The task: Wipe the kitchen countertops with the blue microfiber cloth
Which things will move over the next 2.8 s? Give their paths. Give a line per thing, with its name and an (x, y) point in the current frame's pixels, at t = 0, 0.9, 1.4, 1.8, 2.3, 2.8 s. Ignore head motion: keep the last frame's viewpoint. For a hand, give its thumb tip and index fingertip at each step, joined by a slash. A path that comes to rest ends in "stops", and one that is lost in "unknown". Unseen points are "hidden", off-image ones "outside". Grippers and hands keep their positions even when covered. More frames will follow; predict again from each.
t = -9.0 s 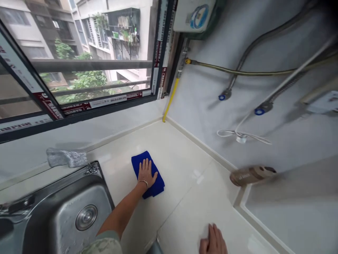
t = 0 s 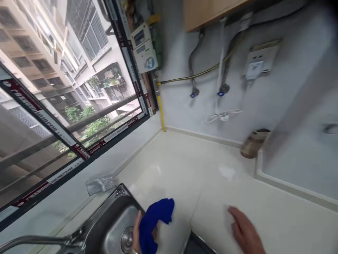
blue microfiber cloth: (154, 220) outside outside outside outside hidden
left hand: (142, 211)/(153, 226) (268, 251)/(264, 247) outside/(269, 250) outside (250, 241)/(243, 219) unknown
right hand: (232, 223)/(227, 212) outside outside outside outside outside

